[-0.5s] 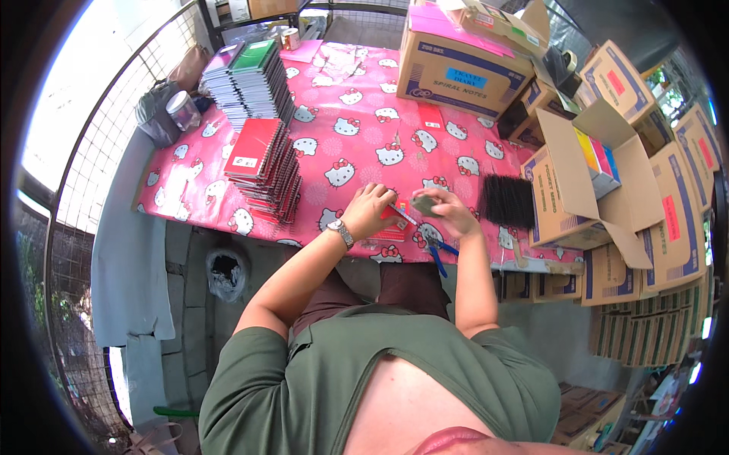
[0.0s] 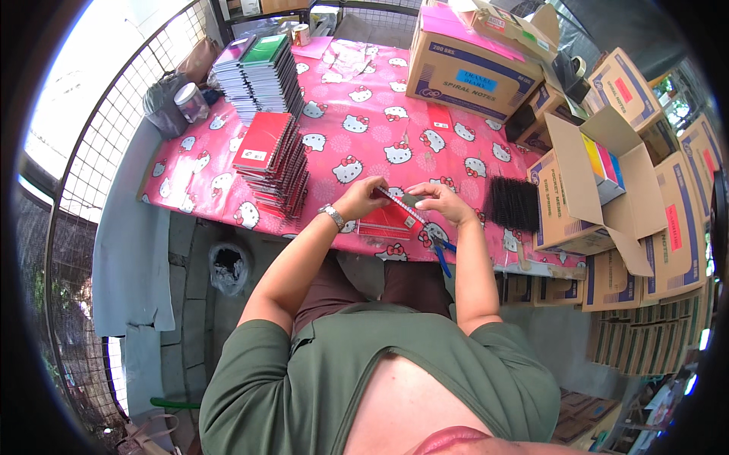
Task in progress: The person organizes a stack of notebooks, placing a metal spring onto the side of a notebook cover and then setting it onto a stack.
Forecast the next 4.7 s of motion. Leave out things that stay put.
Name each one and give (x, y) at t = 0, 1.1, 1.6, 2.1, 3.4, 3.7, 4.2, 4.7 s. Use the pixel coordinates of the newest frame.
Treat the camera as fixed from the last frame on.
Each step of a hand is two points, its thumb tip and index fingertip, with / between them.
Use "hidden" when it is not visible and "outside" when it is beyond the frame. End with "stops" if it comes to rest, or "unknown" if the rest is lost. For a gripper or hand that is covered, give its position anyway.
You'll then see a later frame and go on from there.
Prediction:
red spiral notebook: (396, 209) (413, 183) (257, 129) (260, 138) stops
blue-handled pliers: (440, 249) (408, 215) (438, 242) stops
dark green rubber pad: (415, 200) (444, 200) (444, 200) (444, 200) (444, 200) (444, 200) (432, 202) (428, 210)
black spiral coil: hidden hidden hidden (499, 190) (429, 206) (422, 205) (399, 204) (411, 212)
left hand: (388, 203)/(387, 192) (392, 194)/(395, 180) (241, 135)/(232, 126) (379, 199)/(381, 190) (412, 211)/(418, 200) (411, 215)/(413, 205) (399, 213)/(396, 200) (405, 223)/(403, 203)
right hand: (420, 210)/(410, 195) (404, 221)/(407, 208) (432, 245)/(441, 235) (491, 200)/(494, 195) (430, 210)/(430, 198) (425, 214)/(426, 199) (435, 216)/(426, 201) (430, 221)/(420, 207)

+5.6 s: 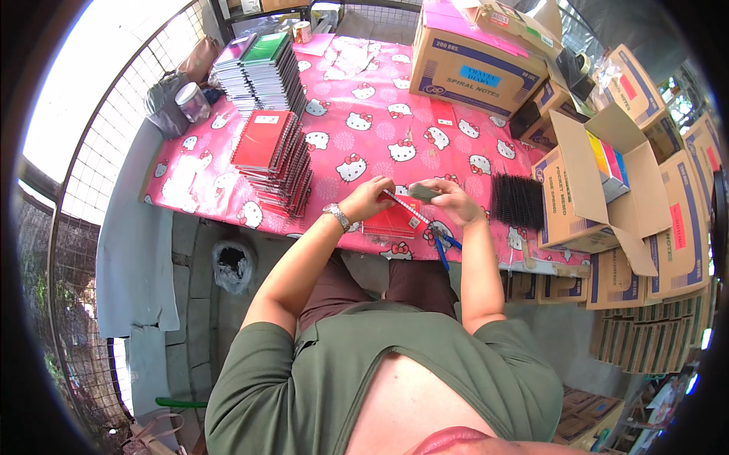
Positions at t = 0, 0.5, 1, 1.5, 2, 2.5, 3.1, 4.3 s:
red spiral notebook: (400, 213) (404, 195) (403, 184) (401, 189) (404, 185) (402, 188) (260, 140) (260, 140)
red spiral notebook: (384, 222) (384, 222) (384, 222) (384, 222) (384, 222) (384, 222) (381, 206) (430, 202)
blue-handled pliers: (442, 242) (443, 244) (418, 231) (409, 223) (397, 215) (407, 225) (461, 220) (461, 220)
dark green rubber pad: (424, 192) (458, 200) stops
black spiral coil: (406, 206) (405, 183) (407, 177) (404, 182) (406, 182) (407, 190) hidden hidden
left hand: (392, 202)/(393, 190) (387, 191)/(385, 186) (386, 188)/(385, 183) (386, 198)/(386, 193) (386, 197)/(389, 189) (387, 205)/(388, 196) (271, 90)/(271, 88) (410, 209)/(408, 201)
right hand: (435, 202)/(421, 187) (445, 241)/(462, 221) (431, 223)/(431, 211) (418, 230)/(422, 210) (395, 228)/(403, 202) (402, 232)/(399, 223) (401, 228)/(398, 217) (475, 202)/(469, 185)

